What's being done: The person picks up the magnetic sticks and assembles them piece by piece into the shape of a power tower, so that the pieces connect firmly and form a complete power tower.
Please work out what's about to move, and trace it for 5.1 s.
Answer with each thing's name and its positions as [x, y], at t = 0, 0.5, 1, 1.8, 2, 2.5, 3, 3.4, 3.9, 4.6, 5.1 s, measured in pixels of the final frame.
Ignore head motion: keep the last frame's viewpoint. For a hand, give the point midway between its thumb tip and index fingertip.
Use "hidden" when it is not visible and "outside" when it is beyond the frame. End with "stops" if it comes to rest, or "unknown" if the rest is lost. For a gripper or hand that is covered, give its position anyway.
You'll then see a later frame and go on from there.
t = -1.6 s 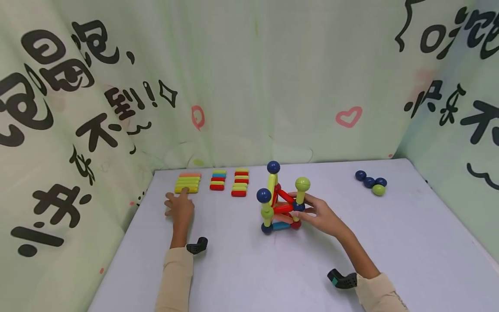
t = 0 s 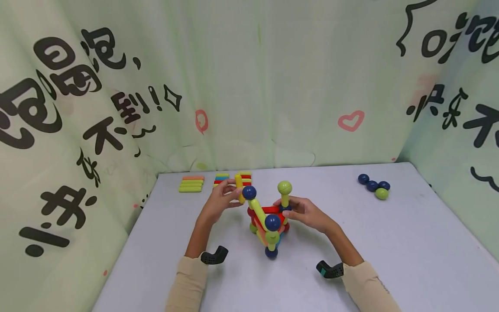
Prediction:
magnetic stick and ball tower: [270, 221] [270, 221] [270, 220] [270, 221] [270, 220] [270, 220] [279, 221] [279, 221] [279, 221] [274, 222] [265, 205]
long yellow magnetic stick: [240, 188] [261, 188] [268, 194] [269, 195] [270, 196] [278, 198] [278, 198] [278, 198] [278, 198] [279, 204] [273, 190]
long lime green magnetic stick: [190, 190] [190, 190] [190, 190] [190, 190] [190, 190] [190, 190] [192, 189] [190, 195] [210, 193] [222, 188] [209, 183]
left hand: [247, 187] [266, 188] [271, 193] [273, 194] [274, 194] [252, 185] [203, 189] [200, 193] [218, 187] [228, 182] [213, 177]
right hand: [285, 207] [288, 203] [288, 202] [288, 201] [288, 201] [286, 207] [294, 220] [293, 230] [291, 230] [286, 238] [279, 226]

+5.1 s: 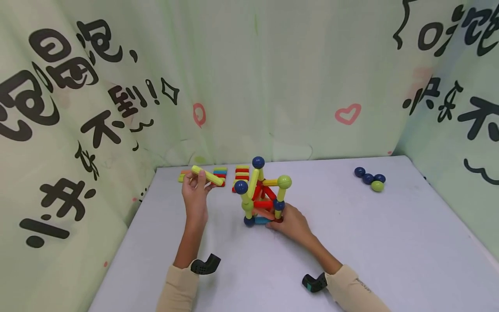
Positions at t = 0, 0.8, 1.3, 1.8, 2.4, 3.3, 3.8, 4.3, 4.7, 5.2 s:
long lime green magnetic stick: [207, 176] [248, 204] [259, 202] [260, 200] [260, 200] [265, 199] [272, 200] stops
short red magnetic stick: [238, 190] [238, 190] [238, 190] [238, 190] [238, 190] [238, 190] [238, 196] [242, 173] [256, 172] [261, 176]
left hand: [211, 170] [249, 199] [262, 199] [258, 197] [253, 187] [240, 191] [245, 196] [249, 173] [261, 171] [264, 172]

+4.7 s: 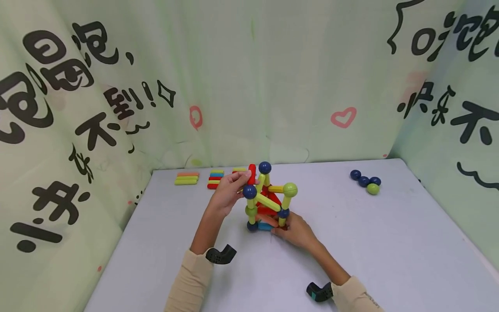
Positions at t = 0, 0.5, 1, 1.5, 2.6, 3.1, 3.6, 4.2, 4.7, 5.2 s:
short lime green magnetic stick: hidden hidden hidden [236, 187] [244, 173] [261, 181] [268, 191] stops
short red magnetic stick: [212, 186] [212, 186] [212, 186] [212, 186] [212, 186] [212, 186] [212, 186] [215, 188] [216, 189] [236, 171]
left hand: [258, 174] [261, 175] [253, 174] [243, 186] [251, 172] [266, 184] [271, 191] [237, 182] [225, 189] [245, 169]
right hand: [281, 224] [280, 223] [280, 223] [280, 222] [280, 222] [285, 201] [286, 195] [282, 213] [281, 221] [281, 220]

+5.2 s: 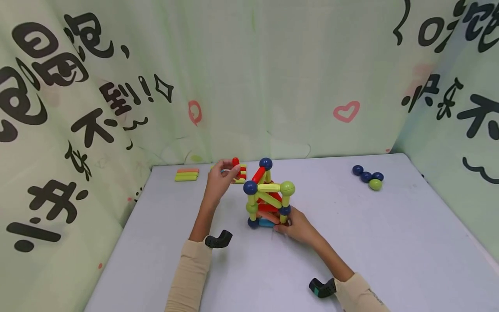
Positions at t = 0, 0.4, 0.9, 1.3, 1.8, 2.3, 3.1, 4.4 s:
short red magnetic stick: [236, 168] [258, 157] [271, 161] [278, 176] stops
short lime green magnetic stick: [239, 181] [239, 181] [239, 181] [239, 181] [239, 181] [239, 181] [239, 181] [254, 150]
left hand: [245, 166] [264, 156] [281, 163] [286, 180] [286, 181] [287, 180] [235, 176] [263, 152]
right hand: [282, 217] [281, 218] [281, 217] [280, 217] [290, 197] [286, 198] [285, 221] [285, 222]

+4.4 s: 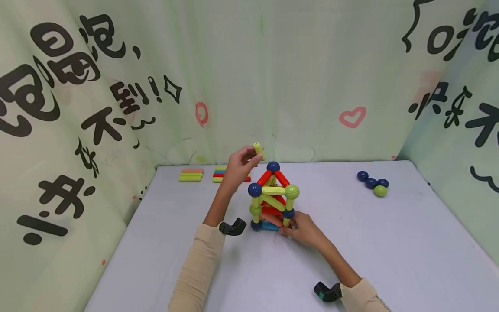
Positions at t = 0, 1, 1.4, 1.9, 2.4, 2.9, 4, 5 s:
short lime green magnetic stick: [260, 152] [274, 156] stops
short red magnetic stick: [246, 179] [246, 179] [246, 179] [244, 185] [249, 167] [293, 174] [295, 179] [295, 179]
short lime green magnetic stick: [218, 180] [218, 180] [218, 180] [218, 180] [218, 180] [218, 180] hidden [230, 189]
left hand: [268, 154] [271, 156] [253, 178] [250, 188] [258, 168] [299, 176] [239, 166] [239, 189]

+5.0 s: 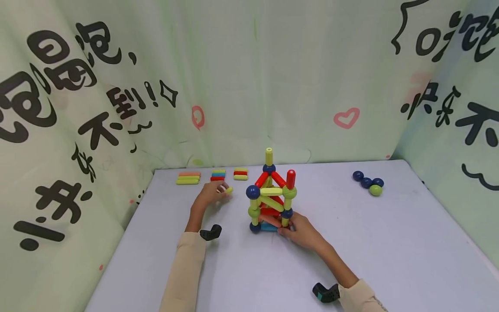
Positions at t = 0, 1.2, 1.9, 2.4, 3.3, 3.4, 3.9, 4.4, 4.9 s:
short lime green magnetic stick: [227, 191] [251, 179] stops
lime green magnetic ball: [375, 190] hidden hidden [310, 148] [269, 143] stops
dark blue magnetic ball: [366, 183] [366, 183] [366, 183] [366, 183] [366, 183] [366, 183] [364, 183] [362, 184] [344, 175]
left hand: [236, 191] [260, 184] [263, 189] stops
right hand: [284, 223] [355, 184] unknown

